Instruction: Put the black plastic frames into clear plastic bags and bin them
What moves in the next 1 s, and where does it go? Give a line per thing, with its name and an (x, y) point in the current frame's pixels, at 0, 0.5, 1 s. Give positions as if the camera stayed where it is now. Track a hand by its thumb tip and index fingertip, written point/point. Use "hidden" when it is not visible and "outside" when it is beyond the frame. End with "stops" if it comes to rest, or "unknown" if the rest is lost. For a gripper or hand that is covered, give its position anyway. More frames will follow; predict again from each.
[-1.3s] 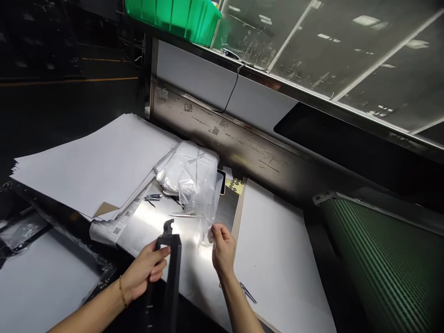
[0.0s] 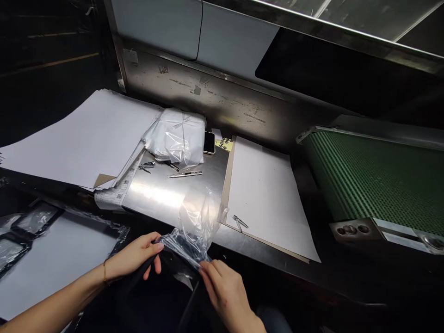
black plastic frame: (170, 282) (154, 297) (161, 292)
clear plastic bag: (194, 229) (202, 277) (173, 273)
left hand: (165, 242)/(164, 248) (156, 251)/(139, 264) (146, 273)/(143, 317)
right hand: (200, 275)/(195, 271) (178, 273)/(167, 270) (194, 268)/(182, 264)

